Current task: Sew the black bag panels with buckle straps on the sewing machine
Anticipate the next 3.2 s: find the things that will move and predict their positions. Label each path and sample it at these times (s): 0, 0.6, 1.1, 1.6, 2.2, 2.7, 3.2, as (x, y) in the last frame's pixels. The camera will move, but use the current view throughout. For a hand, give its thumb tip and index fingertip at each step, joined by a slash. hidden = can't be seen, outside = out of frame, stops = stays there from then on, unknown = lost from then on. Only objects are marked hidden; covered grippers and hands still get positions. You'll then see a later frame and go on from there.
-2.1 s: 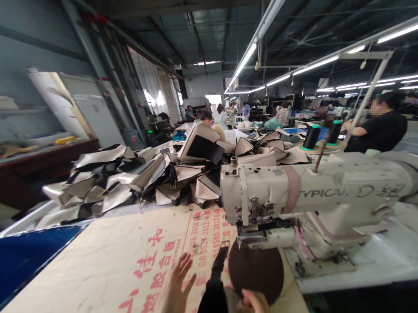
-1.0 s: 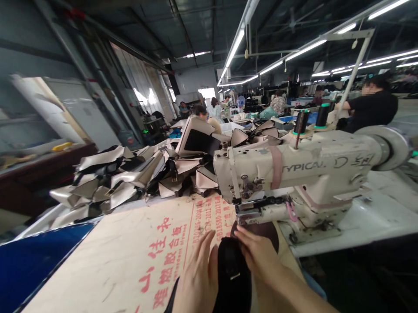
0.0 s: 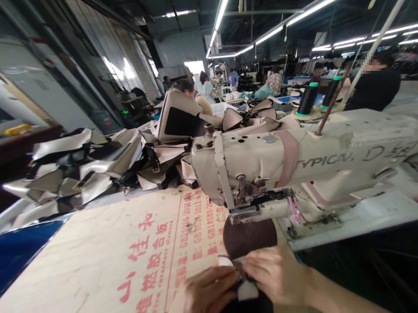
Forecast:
black and beige bag panel with buckle straps: (247, 294) (245, 290) (239, 301) outside (240, 302) (236, 289) (234, 292)
left hand: (235, 296)/(243, 278) (241, 260)/(228, 282) (237, 258)/(229, 280) (232, 275)/(237, 266) (225, 275)/(237, 265) (226, 260)/(234, 258) (223, 262)/(229, 264)
right hand: (255, 279)/(242, 277) (246, 289)/(253, 285) (243, 277)/(247, 279) (248, 280)/(247, 279) (248, 267)/(236, 257) (235, 253)/(234, 259) (234, 252)/(235, 258)

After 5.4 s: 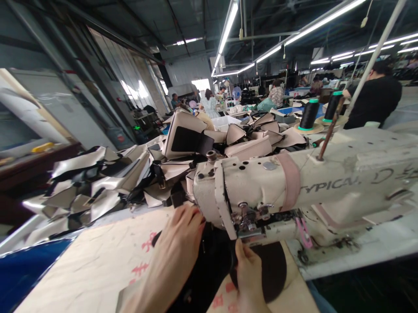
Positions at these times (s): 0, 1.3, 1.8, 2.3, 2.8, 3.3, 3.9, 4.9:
black and beige bag panel with buckle straps: (204, 270) (180, 270) (178, 269) (176, 273) (177, 273) (178, 268) (182, 253) (177, 255)
right hand: (238, 238)/(229, 247) (239, 240)/(235, 255) (303, 232)/(303, 228) (370, 247)/(373, 228) (273, 259)/(272, 270) (237, 249)/(242, 269) (363, 238)/(364, 224) unknown

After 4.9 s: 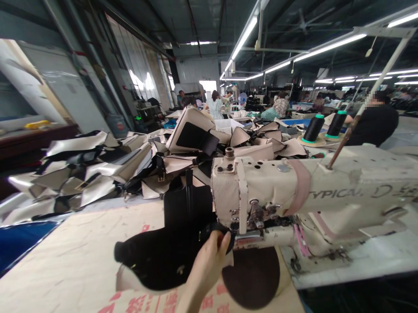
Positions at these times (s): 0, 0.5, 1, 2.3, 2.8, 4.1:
black and beige bag panel with buckle straps: (175, 246) (174, 243) (110, 311) (82, 284) outside (142, 305)
left hand: (226, 237)/(227, 242) (213, 243)/(218, 233) (165, 311)/(179, 277) (174, 262)/(190, 232) outside (222, 255)/(221, 242)

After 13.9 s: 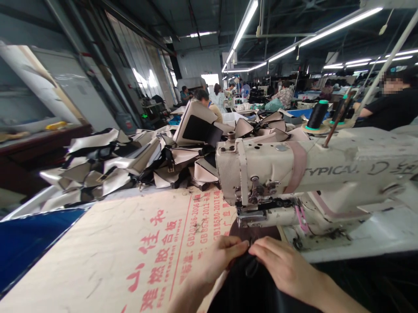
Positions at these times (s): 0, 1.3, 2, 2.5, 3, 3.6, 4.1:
black and beige bag panel with buckle straps: (245, 289) (245, 280) (231, 271) (223, 242) (217, 244) (203, 247) (205, 241)
left hand: (249, 241)/(241, 260) (232, 246)/(240, 247) (226, 226)/(225, 238) (227, 201)/(229, 204) (230, 214)/(229, 213) (239, 213)/(226, 211) (233, 213)/(228, 212)
right hand: (262, 259)/(248, 257) (251, 248)/(242, 248) (243, 245)/(237, 250) (239, 218)/(237, 231) (238, 217)/(234, 229) (237, 218)/(232, 225) (240, 217)/(235, 228)

